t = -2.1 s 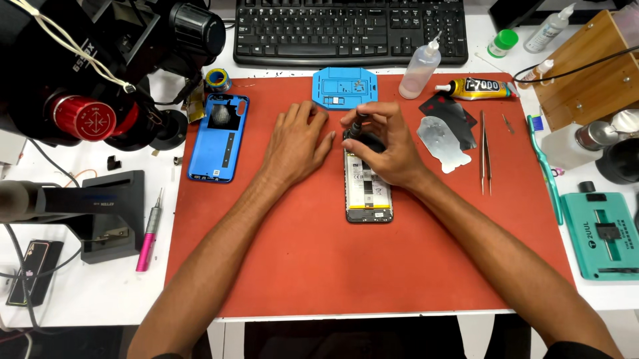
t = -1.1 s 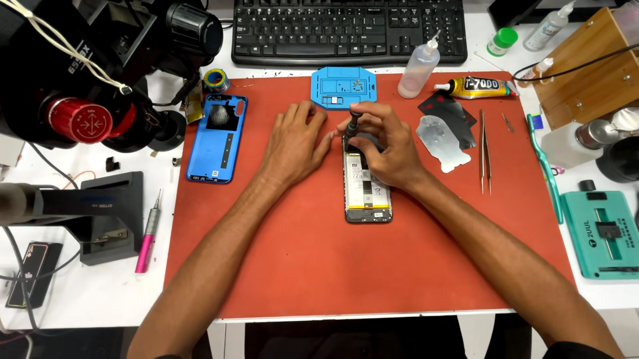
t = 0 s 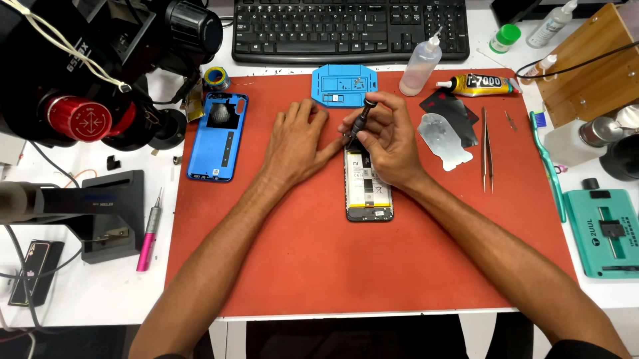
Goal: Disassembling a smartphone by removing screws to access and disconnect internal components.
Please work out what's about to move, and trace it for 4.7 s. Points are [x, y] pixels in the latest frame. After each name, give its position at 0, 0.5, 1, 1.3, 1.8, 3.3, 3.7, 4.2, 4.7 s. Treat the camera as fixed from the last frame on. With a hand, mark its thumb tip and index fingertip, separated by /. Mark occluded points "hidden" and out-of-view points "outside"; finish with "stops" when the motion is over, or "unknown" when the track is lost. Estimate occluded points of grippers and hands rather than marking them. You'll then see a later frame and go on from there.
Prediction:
black precision screwdriver: [358, 124] [359, 122] [370, 108] [381, 93] [377, 64] [373, 115] [366, 123] [372, 119] [366, 125]
right hand: [358, 131]/[369, 94] [358, 129]/[371, 92] [364, 120]/[389, 78] [371, 101]/[405, 68] [365, 69]/[398, 46] [366, 126]/[385, 84] [363, 135]/[371, 99] [363, 131]/[381, 93] [365, 130]/[370, 97]

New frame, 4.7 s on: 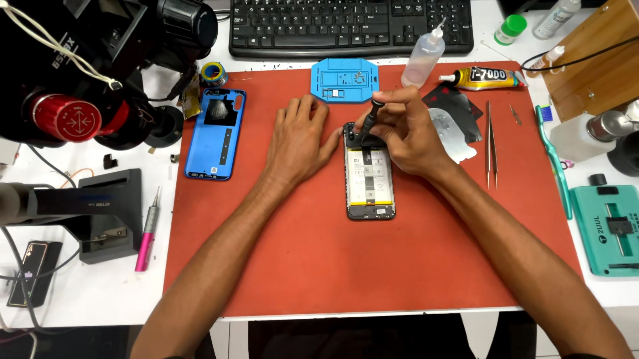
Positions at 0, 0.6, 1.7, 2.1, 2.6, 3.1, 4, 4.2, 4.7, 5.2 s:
left hand: [339, 133]/[325, 115] [338, 133]/[325, 116] [336, 134]/[326, 115] [336, 134]/[326, 115] [336, 134]/[325, 115] [336, 134]/[326, 115] [336, 134]/[326, 115] [337, 134]/[326, 115] [336, 139]/[334, 118] [342, 147]/[339, 116]

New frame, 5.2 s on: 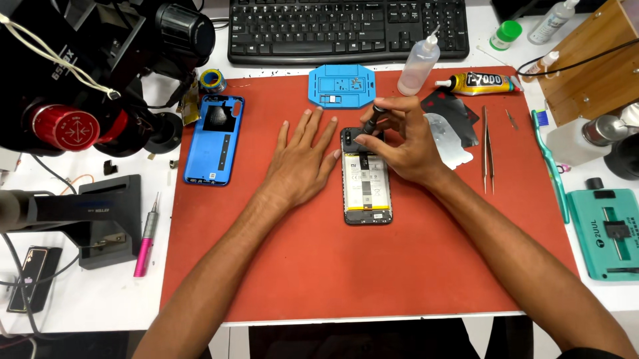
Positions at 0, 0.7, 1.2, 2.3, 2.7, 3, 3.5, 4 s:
left hand: [339, 152]/[337, 121] [339, 154]/[337, 122] [335, 150]/[337, 122] [339, 145]/[328, 112] stops

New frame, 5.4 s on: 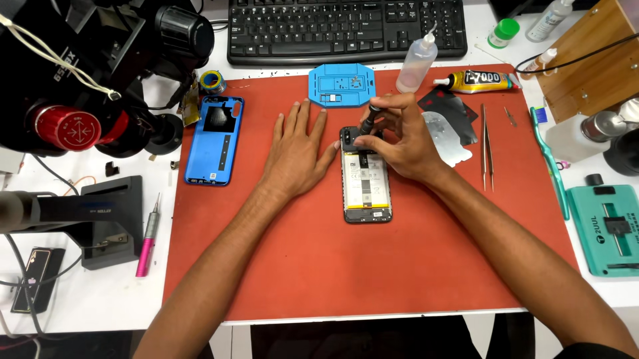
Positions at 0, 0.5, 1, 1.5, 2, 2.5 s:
black precision screwdriver: [366, 125] [362, 126] [362, 128] [361, 126] [361, 125] [373, 112]
right hand: [358, 139]/[372, 98] [362, 134]/[365, 100] [356, 141]/[364, 104] [356, 140]/[361, 101] [358, 136]/[362, 98] [369, 124]/[386, 75]

